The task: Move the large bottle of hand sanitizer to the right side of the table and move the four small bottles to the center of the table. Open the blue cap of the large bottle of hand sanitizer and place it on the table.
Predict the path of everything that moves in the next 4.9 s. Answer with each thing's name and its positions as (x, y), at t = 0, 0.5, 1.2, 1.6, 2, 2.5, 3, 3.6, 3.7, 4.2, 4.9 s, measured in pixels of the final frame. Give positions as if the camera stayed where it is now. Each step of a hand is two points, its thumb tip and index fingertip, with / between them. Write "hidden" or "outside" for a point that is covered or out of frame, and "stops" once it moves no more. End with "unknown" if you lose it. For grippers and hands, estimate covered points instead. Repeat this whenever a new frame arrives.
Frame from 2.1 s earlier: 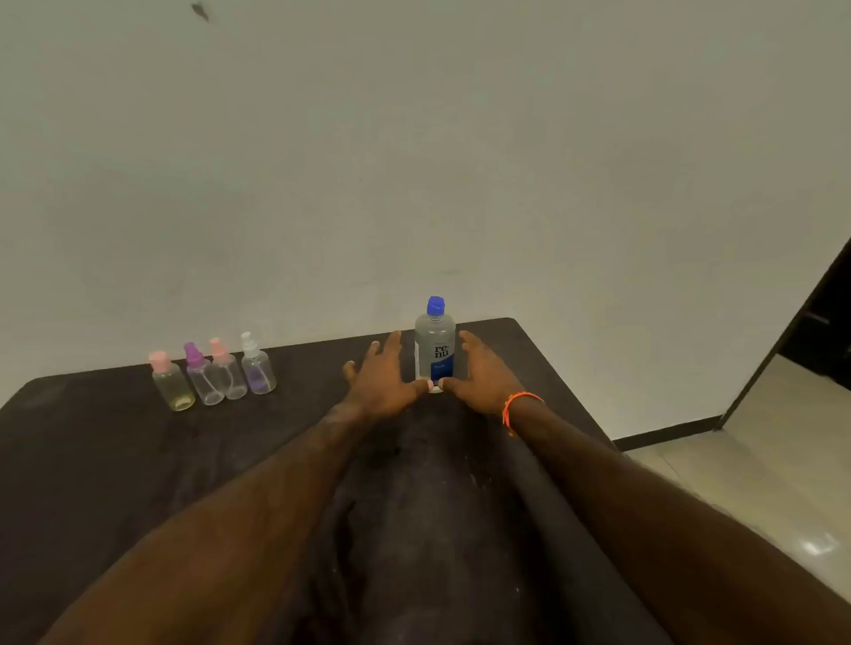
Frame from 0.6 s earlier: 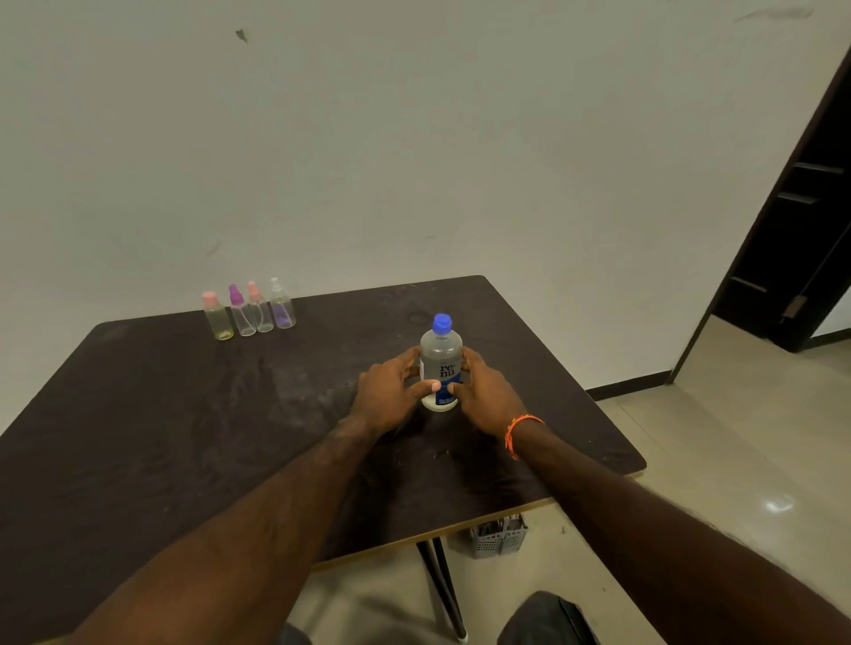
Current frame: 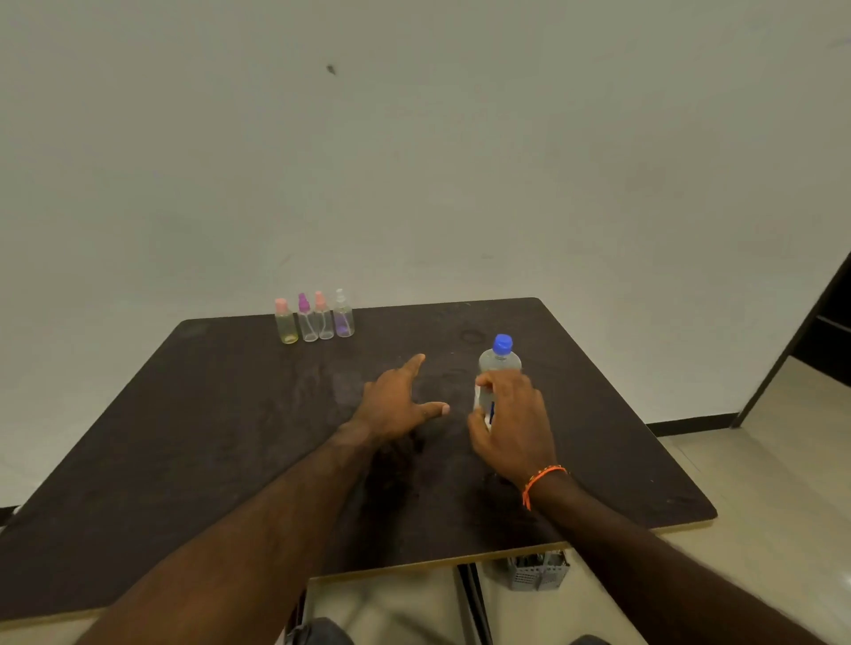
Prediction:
small yellowish bottle with pink cap: (286, 323) (286, 323) (286, 323) (291, 326) (287, 348) (266, 418) (251, 437) stops
small purple-tinted bottle: (343, 319) (343, 319) (343, 319) (340, 323) (339, 343) (336, 410) (332, 428) stops
small clear bottle (pink nozzle): (324, 322) (324, 322) (324, 322) (322, 323) (321, 344) (313, 416) (305, 435) stops
small clear bottle (purple nozzle): (307, 324) (307, 324) (307, 324) (308, 325) (305, 348) (291, 419) (281, 439) stops
white spray nozzle cap: (340, 297) (340, 297) (340, 297) (336, 301) (336, 320) (330, 382) (327, 402) (333, 397) stops
pink spray nozzle cap: (320, 301) (320, 301) (320, 301) (318, 300) (316, 323) (305, 388) (297, 406) stops
purple spray nozzle cap: (303, 303) (303, 303) (303, 303) (304, 303) (301, 325) (285, 389) (273, 409) stops
left hand: (445, 404)/(414, 349) (328, 371)/(287, 317) (309, 335)/(269, 308) (311, 333)/(305, 320) (305, 359)/(302, 348) (291, 430)/(286, 418) (285, 451)/(269, 429) (271, 450)/(230, 398) (253, 430)/(213, 386) (372, 410)/(339, 352) (525, 393)/(485, 363)
right hand: (470, 413)/(474, 381) (352, 382)/(366, 331) (336, 328)/(362, 290) (326, 331)/(330, 311) (325, 349)/(323, 335) (317, 418)/(317, 403) (308, 448)/(314, 407) (328, 450)/(341, 383) (339, 443)/(352, 380) (438, 419)/(421, 389) (501, 341)/(511, 325)

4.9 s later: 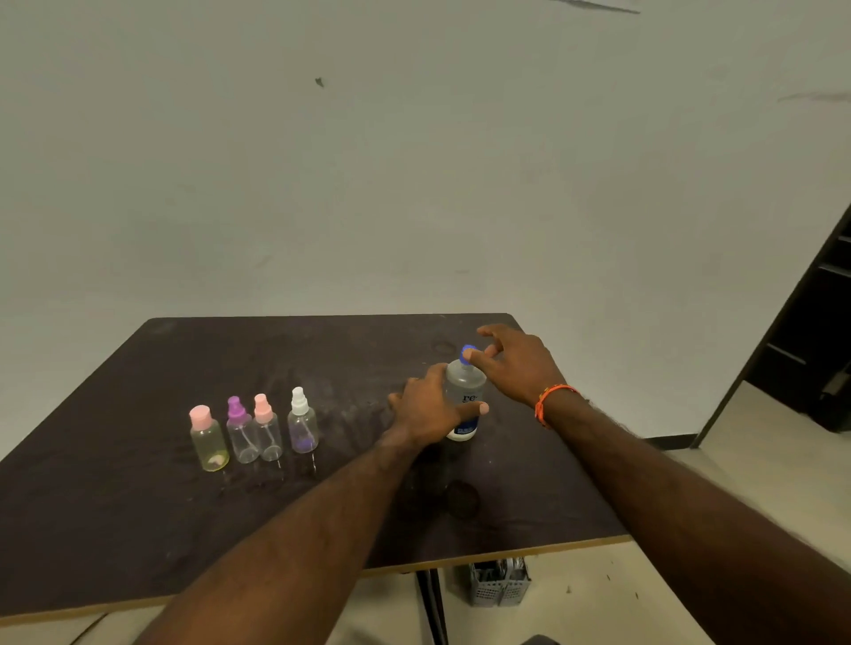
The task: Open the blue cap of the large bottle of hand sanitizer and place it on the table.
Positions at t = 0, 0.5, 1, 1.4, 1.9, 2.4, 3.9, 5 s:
large hand sanitizer bottle: (464, 398) (462, 401) (462, 400) (462, 400) (463, 400) (462, 400) (463, 399) (471, 370)
blue bottle cap: (468, 354) (471, 356) (468, 354) (467, 354) (467, 353) (465, 354) (525, 424) hidden
left hand: (489, 402)/(453, 373) (485, 393)/(451, 375) (483, 393)/(449, 373) (485, 396)/(448, 374) (483, 397)/(448, 374) (480, 397)/(448, 373) (481, 400)/(449, 368) (489, 378)/(462, 341)
right hand: (468, 351)/(478, 336) (477, 364)/(454, 350) (464, 368)/(452, 338) (464, 368)/(454, 343) (460, 363)/(457, 339) (457, 364)/(454, 336) (519, 436)/(527, 426) (470, 392)/(487, 364)

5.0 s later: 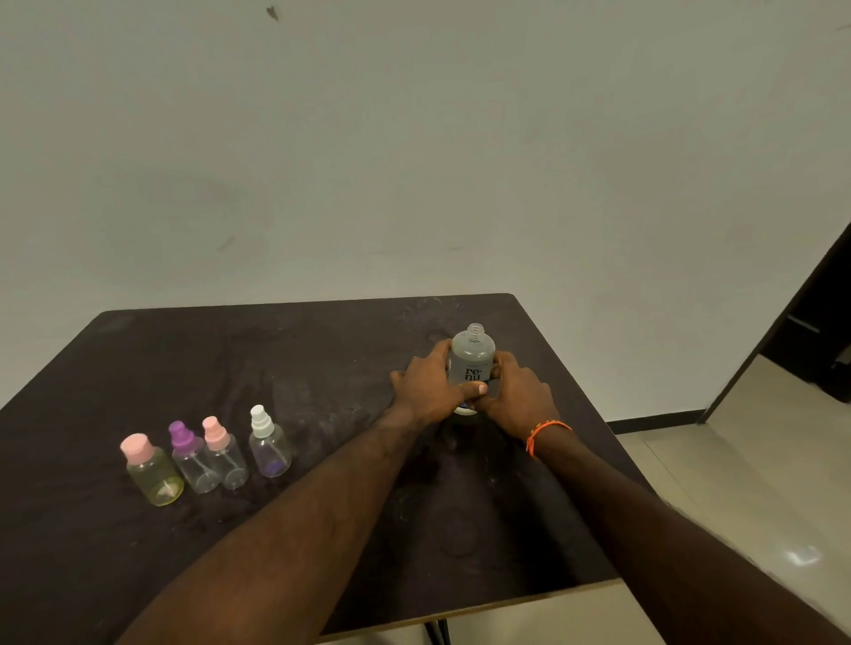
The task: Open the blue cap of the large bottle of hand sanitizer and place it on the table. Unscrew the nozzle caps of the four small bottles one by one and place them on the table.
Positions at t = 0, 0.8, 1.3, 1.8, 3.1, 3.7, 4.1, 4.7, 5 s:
small purple-tinted bottle: (270, 451) (270, 451) (288, 453) (391, 476) (375, 477) stops
white spray nozzle cap: (261, 420) (261, 420) (275, 421) (387, 447) (361, 455) (362, 451) (362, 447) (366, 447) (372, 450)
left hand: (490, 382)/(458, 336) (277, 413)/(260, 367) (258, 425)/(275, 404) (388, 507)/(382, 436) (379, 488)/(367, 460) (379, 487)/(368, 468) (378, 489)/(367, 470) (379, 479)/(363, 457) (387, 486)/(364, 453)
right hand: (468, 397)/(488, 362) (304, 458)/(315, 400) (277, 461)/(302, 393) (382, 494)/(404, 405) (360, 461)/(380, 453) (351, 456)/(365, 439) (354, 455)/(372, 433) (364, 457)/(362, 429) (375, 460)/(361, 436)

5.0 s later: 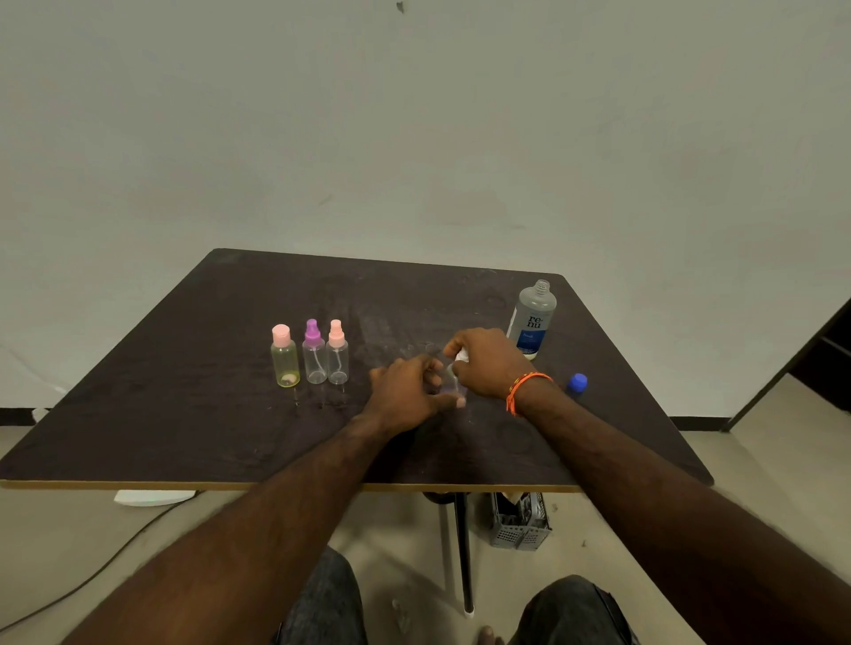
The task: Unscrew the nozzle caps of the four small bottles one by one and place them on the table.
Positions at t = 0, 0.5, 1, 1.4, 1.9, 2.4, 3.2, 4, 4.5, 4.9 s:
small purple-tinted bottle: (451, 386) (456, 384) (457, 384) (457, 384) (456, 383) (438, 351) (436, 331) stops
small clear bottle (pink nozzle): (338, 363) (338, 363) (338, 363) (338, 363) (338, 363) (338, 363) (338, 363) (335, 362) (408, 382) (437, 391)
white spray nozzle cap: (460, 356) (472, 337) (562, 358) (548, 382) (559, 379) (566, 390) stops
pink spray nozzle cap: (335, 332) (335, 332) (335, 332) (335, 332) (335, 332) (335, 332) (335, 332) (339, 331) (407, 348) (441, 362)
left hand: (464, 391)/(444, 368) (467, 381)/(454, 362) (467, 381)/(453, 369) (463, 382)/(450, 366) (466, 384)/(452, 367) (442, 357)/(430, 348) (441, 343)/(424, 298) (340, 332)/(333, 325) (397, 373)/(404, 307) (445, 400)/(438, 376)
right hand: (458, 368)/(447, 352) (473, 339)/(464, 332) (562, 359)/(562, 360) (540, 384)/(560, 373) (537, 377)/(565, 365) (456, 350)/(447, 341) (447, 342)/(452, 351) (343, 359)/(341, 338) (407, 379)/(411, 359) (435, 390)/(438, 368)

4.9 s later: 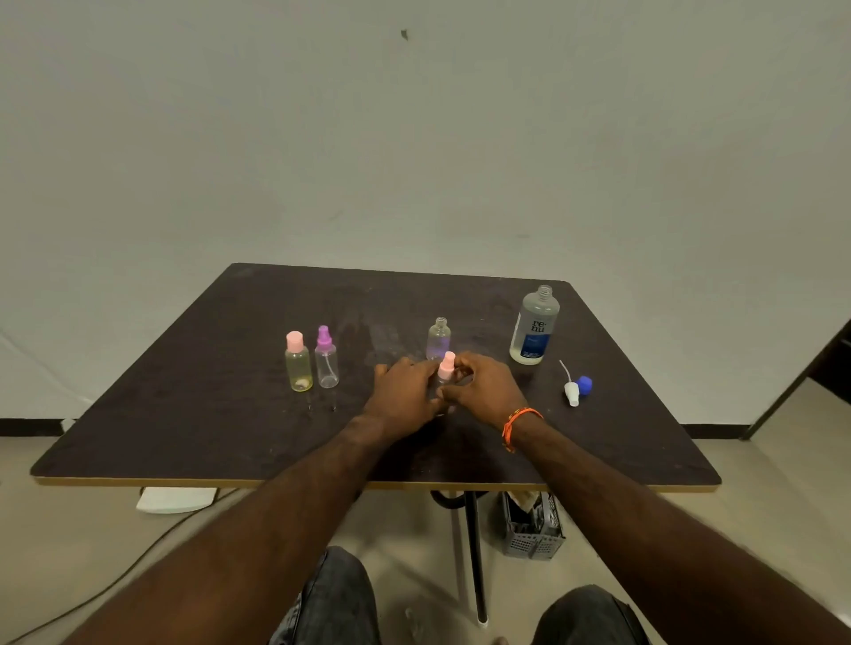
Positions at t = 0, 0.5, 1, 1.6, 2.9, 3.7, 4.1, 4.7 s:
small clear bottle (pink nozzle): (443, 392) (440, 394) (440, 393) (439, 392) (439, 392) (440, 387) (440, 388) (425, 375)
pink spray nozzle cap: (447, 364) (442, 362) (443, 358) (441, 365) (445, 357) (543, 376) (546, 380) (550, 386)
left hand: (451, 401)/(445, 378) (447, 400)/(437, 380) (448, 400)/(434, 379) (447, 403)/(433, 386) (447, 403)/(432, 388) (446, 403)/(433, 392) (447, 403)/(434, 392) (431, 389)/(418, 385)
right hand: (442, 392)/(445, 370) (436, 370)/(446, 377) (440, 363)/(444, 367) (445, 373)/(433, 357) (442, 360)/(445, 352) (536, 376)/(554, 374) (540, 379)/(564, 372) (446, 384)/(440, 372)

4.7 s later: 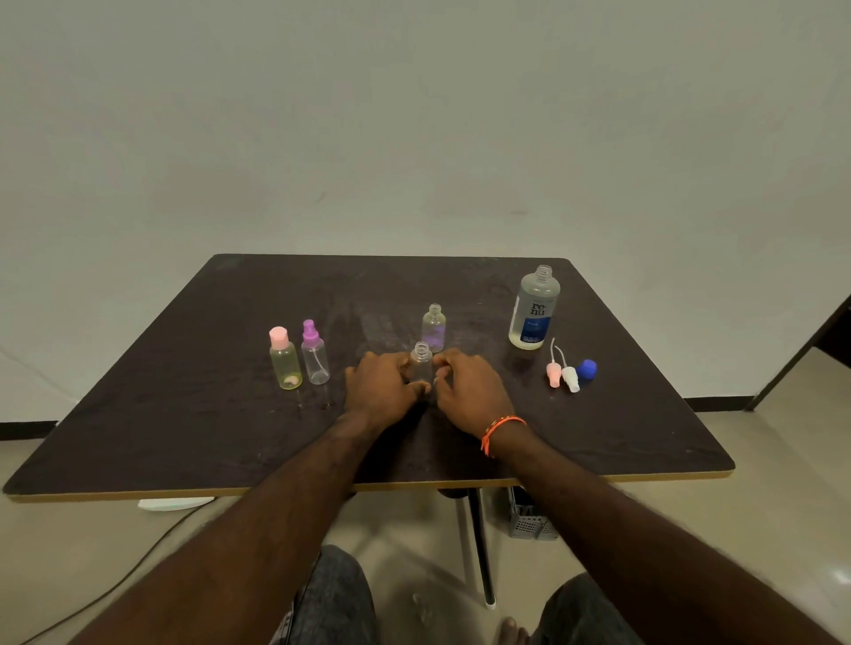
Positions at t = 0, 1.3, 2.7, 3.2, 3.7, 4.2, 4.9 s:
small clear bottle (pink nozzle): (420, 367) (397, 329) stops
small clear bottle (purple nozzle): (315, 362) hidden (427, 386) stops
purple spray nozzle cap: (310, 332) hidden (430, 355) (430, 350) stops
left hand: (427, 382)/(413, 378) (358, 300)/(349, 289) (433, 387)/(427, 365) (435, 387)/(427, 377) (437, 387)/(423, 378) (434, 389)/(423, 383) (436, 394)/(422, 387)
right hand: (442, 375)/(435, 363) (392, 365)/(386, 344) (432, 377)/(424, 372) (425, 355)/(435, 364) (419, 352)/(435, 351) (416, 349)/(434, 344) (425, 352)/(434, 348)

